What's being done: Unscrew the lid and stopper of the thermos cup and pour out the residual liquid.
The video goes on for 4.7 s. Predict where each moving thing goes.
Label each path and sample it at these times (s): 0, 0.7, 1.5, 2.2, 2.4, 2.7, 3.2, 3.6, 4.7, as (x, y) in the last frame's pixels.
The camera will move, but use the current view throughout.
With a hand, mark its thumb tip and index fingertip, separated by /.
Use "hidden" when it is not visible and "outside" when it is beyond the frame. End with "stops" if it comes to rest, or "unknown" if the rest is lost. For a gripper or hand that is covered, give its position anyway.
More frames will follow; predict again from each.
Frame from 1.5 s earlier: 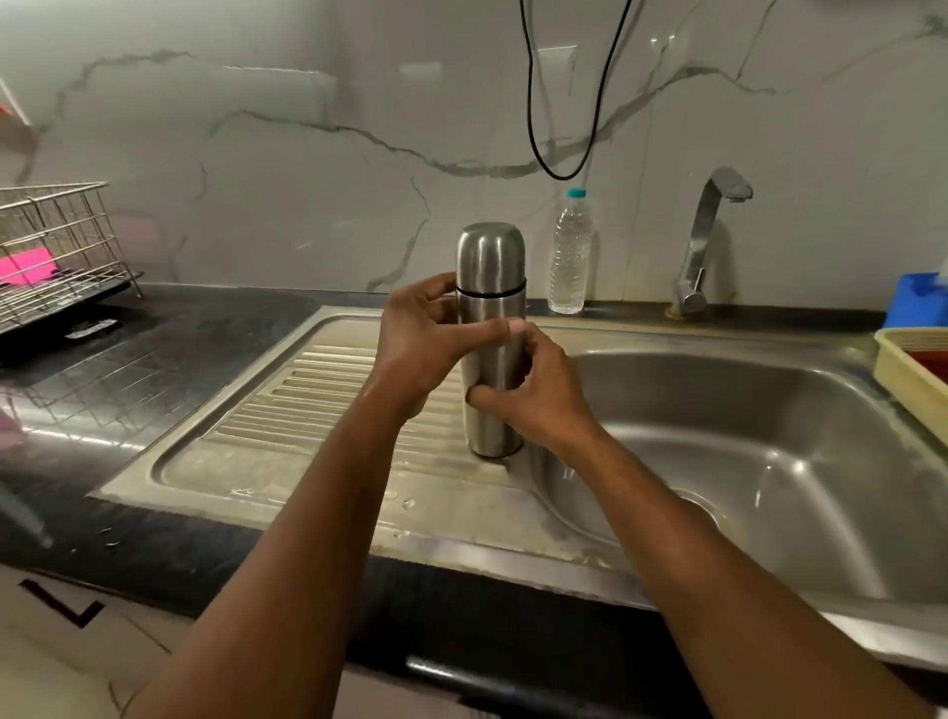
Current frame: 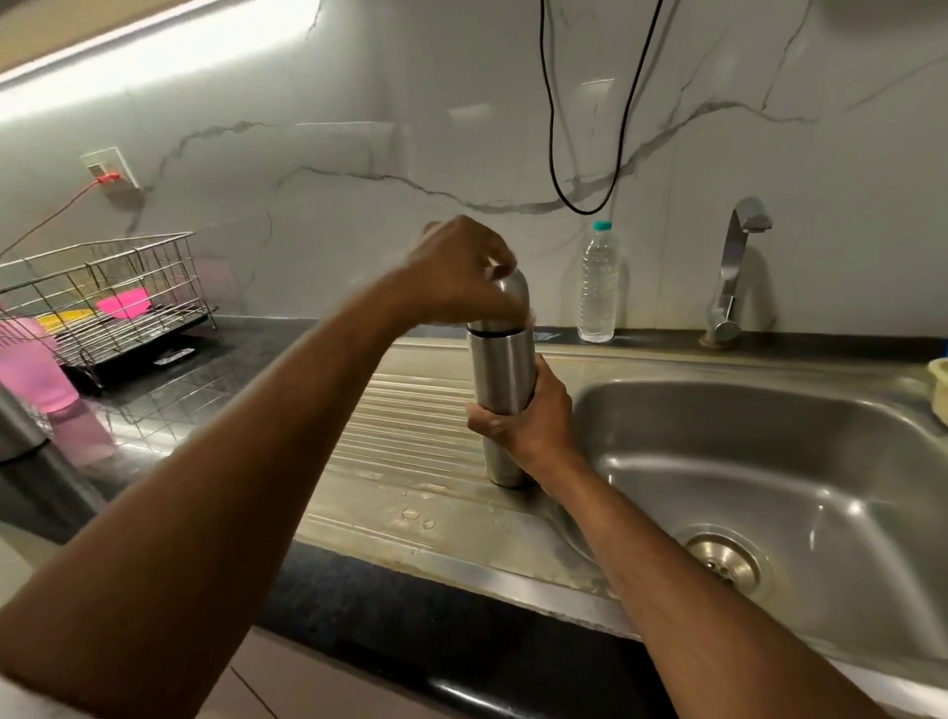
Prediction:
steel cup lid with black lining: (499, 299) (498, 301) (437, 265) (415, 489) stops
left hand: (530, 308)/(516, 266) (502, 325)/(538, 282) (423, 301)/(438, 221) (428, 523)/(406, 462) (452, 404)/(415, 338) (509, 306)/(503, 253) (541, 284)/(495, 280) (505, 295)/(516, 274) (530, 291)/(520, 236)

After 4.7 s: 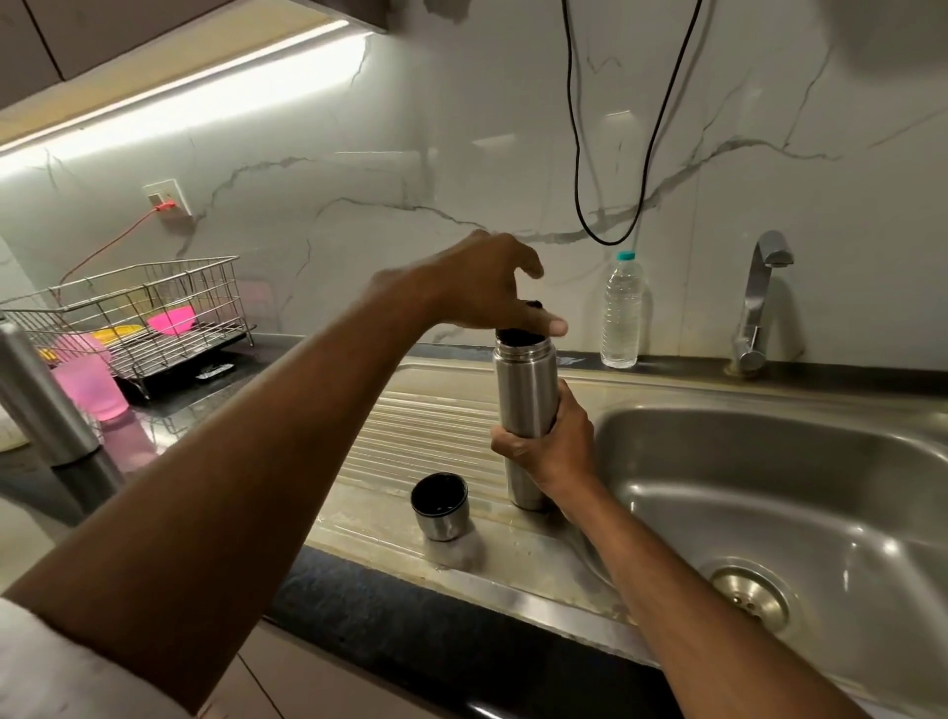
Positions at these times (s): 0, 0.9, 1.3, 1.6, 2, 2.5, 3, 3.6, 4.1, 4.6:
stainless steel thermos body: (527, 424) (530, 414) (613, 396) (622, 411) (646, 409) (788, 435) (832, 492) (791, 446) (792, 434) (729, 449)
black thermos stopper: (521, 322) (472, 340) (511, 504) (505, 525) (493, 525) stops
left hand: (555, 321)/(546, 267) (500, 347)/(493, 318) (533, 536)/(521, 499) (531, 567)/(492, 534) (521, 551)/(488, 496) (640, 423)/(623, 411) (595, 451)/(590, 441) (596, 445)/(593, 432) (603, 449)/(593, 436) (606, 426)/(595, 395)
right hand: (487, 436)/(532, 381) (491, 434)/(530, 387) (566, 405)/(616, 374) (573, 414)/(625, 389) (597, 410)/(651, 390) (756, 481)/(768, 404) (840, 539)/(796, 483) (811, 465)/(779, 445) (805, 461)/(784, 443) (697, 488)/(728, 432)

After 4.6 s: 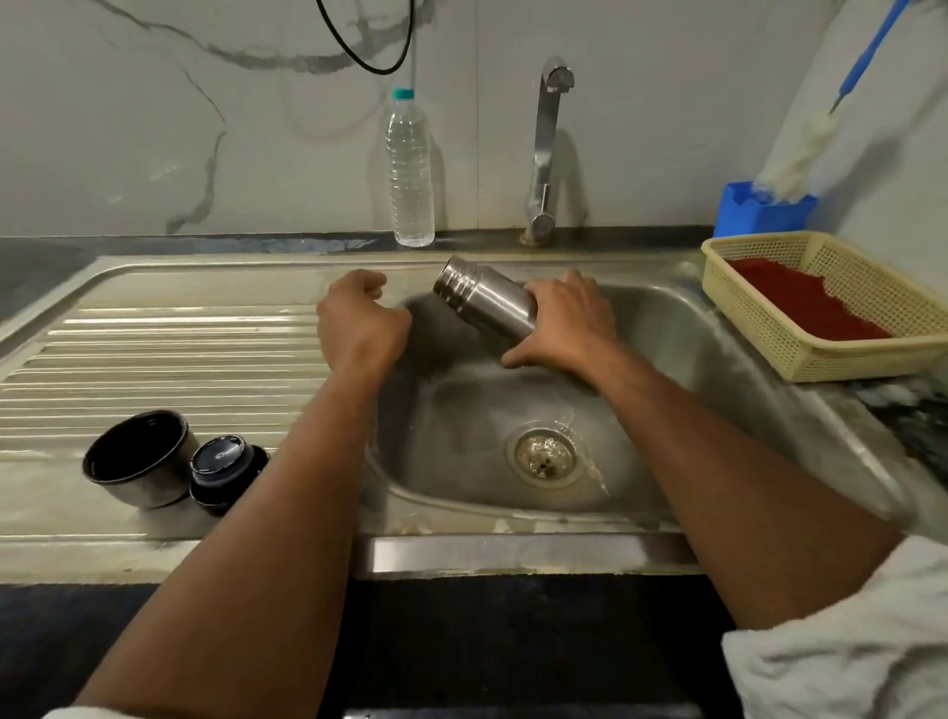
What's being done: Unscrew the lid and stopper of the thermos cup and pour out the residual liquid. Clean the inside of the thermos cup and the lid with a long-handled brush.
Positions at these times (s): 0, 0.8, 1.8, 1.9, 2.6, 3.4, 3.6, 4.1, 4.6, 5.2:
stainless steel thermos body: (523, 319) (482, 365) (485, 365) (483, 365) (485, 362) (481, 365) (481, 366) (485, 373) stops
blue long-handled bottle brush: (835, 104) (835, 104) (835, 104) (844, 82) (827, 90) (766, 4) (674, 106) (617, 147) (580, 138) (523, 230)
left hand: (397, 314)/(381, 278) (485, 363)/(472, 307) (488, 361)/(472, 306) (486, 362)/(471, 304) (488, 361)/(476, 303) (486, 361)/(474, 306) (487, 363)/(472, 305) (494, 362)/(472, 300) (492, 369)/(483, 307) (495, 369)/(485, 310)
right hand: (495, 365)/(522, 301) (490, 384)/(488, 352) (854, 31)/outside (869, 4)/outside (855, 5)/(890, 10) outside outside outside/(743, 6) outside (518, 141)/(542, 119)

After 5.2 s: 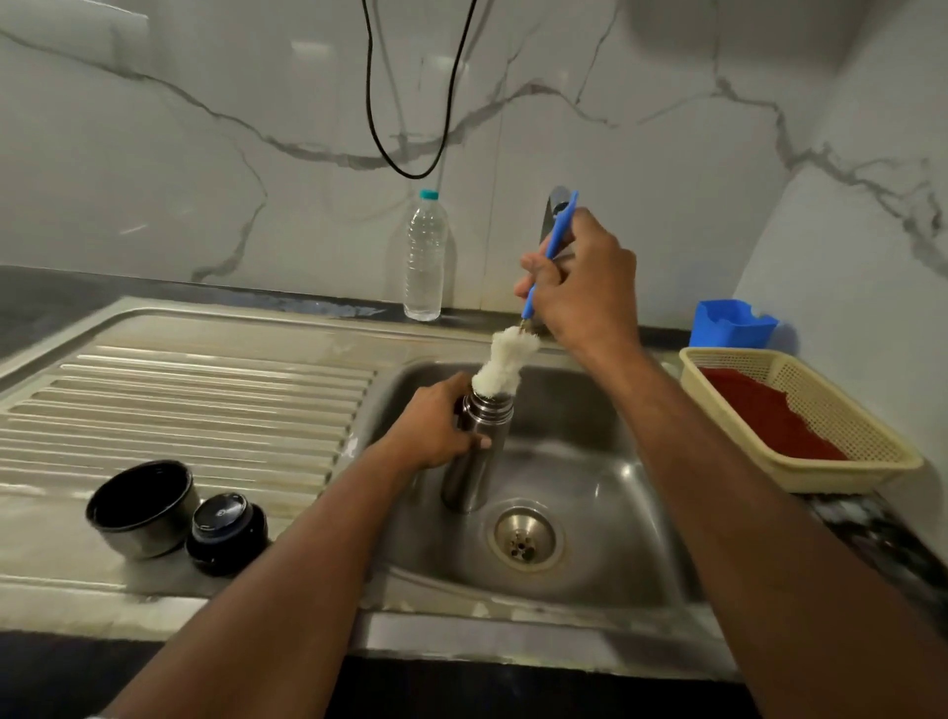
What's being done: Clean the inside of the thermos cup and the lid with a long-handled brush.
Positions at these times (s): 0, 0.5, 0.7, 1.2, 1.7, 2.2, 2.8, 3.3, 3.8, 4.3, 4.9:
stainless steel thermos body: (477, 449) (480, 455) (484, 458) stops
blue long-handled bottle brush: (524, 323) (528, 356) (517, 383) (519, 396) (501, 364) (523, 395) (518, 390) (528, 378) (509, 394) (518, 380) (532, 374)
left hand: (487, 446)/(483, 389) (494, 458)/(498, 392) (498, 460)/(502, 396) (500, 465)/(506, 411) (494, 463)/(499, 419) (500, 467)/(507, 407) (498, 472)/(515, 416) (498, 472)/(514, 410) stops
right hand: (528, 257)/(549, 242) (531, 285)/(557, 272) (514, 319)/(534, 305) (517, 344)/(528, 349) (479, 339)/(506, 325) (517, 347)/(536, 348) (508, 338)/(522, 336) (531, 316)/(546, 318) (506, 337)/(517, 342) (520, 335)/(515, 314) (548, 324)/(538, 320)

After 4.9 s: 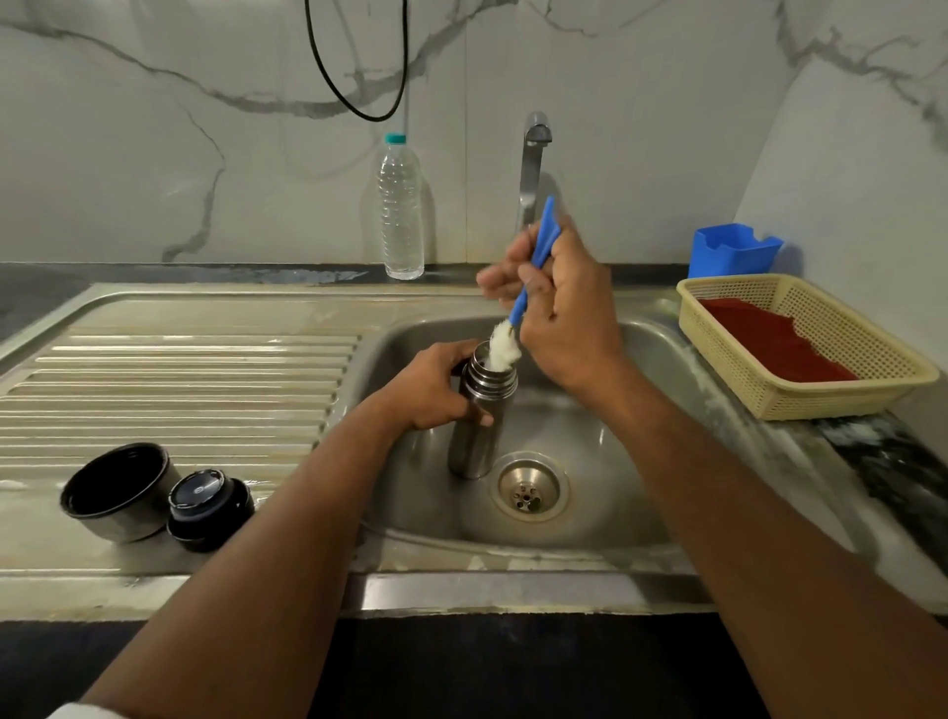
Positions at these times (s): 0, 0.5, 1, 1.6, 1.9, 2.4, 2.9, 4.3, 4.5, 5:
blue long-handled bottle brush: (514, 320) (501, 341) (497, 350) (501, 337) (509, 336) (508, 323) (498, 327) (527, 322) (494, 351) (512, 350)
left hand: (489, 423)/(496, 363) (494, 425)/(489, 358) (499, 423)/(500, 355) (497, 424)/(494, 361) (497, 427)/(495, 360) (497, 426)/(495, 362) (504, 412)/(484, 351) (510, 426)/(514, 361) (505, 424)/(506, 362) (506, 420)/(498, 366)
right hand: (526, 263)/(514, 260) (489, 280)/(504, 281) (510, 304)/(495, 292) (492, 276)/(527, 271) (508, 271)/(537, 267) (520, 254)/(525, 254) (501, 259)/(523, 260) (540, 236)/(553, 229) (480, 293)/(498, 285) (517, 285)/(534, 291)

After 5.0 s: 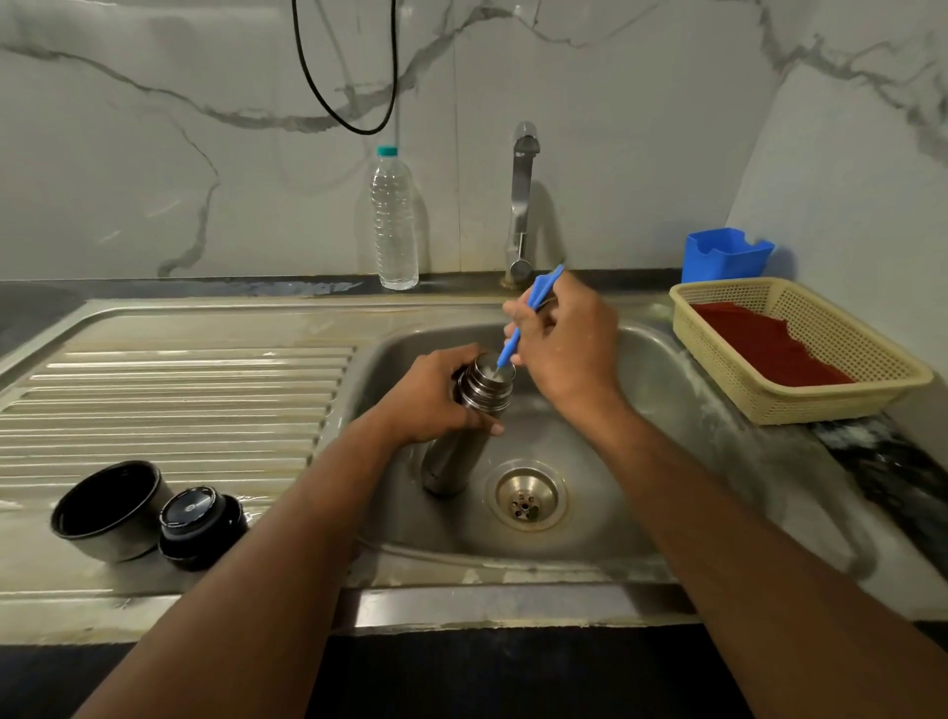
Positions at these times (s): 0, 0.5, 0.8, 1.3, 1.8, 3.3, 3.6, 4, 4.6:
stainless steel thermos body: (465, 430) (463, 428) (462, 429) (464, 428) (467, 442) (438, 390) (450, 398) (451, 394) (449, 384)
blue long-handled bottle brush: (505, 359) (513, 327) (510, 330) (508, 339) (509, 385) (600, 412) (593, 390) (590, 390) (585, 394)
left hand: (501, 428)/(492, 375) (494, 430)/(494, 355) (494, 431)/(492, 365) (496, 425)/(495, 358) (505, 446)/(513, 384) (502, 434)/(515, 381) (512, 439)/(524, 389) (516, 437)/(528, 383) (515, 427)/(528, 373)
right hand: (508, 294)/(526, 299) (536, 248)/(542, 250) (530, 254)/(532, 260) (512, 275)/(568, 206) (542, 360)/(540, 363) (626, 389)/(626, 435) (699, 403)/(657, 386) (674, 370)/(648, 352) (646, 365)/(668, 380)

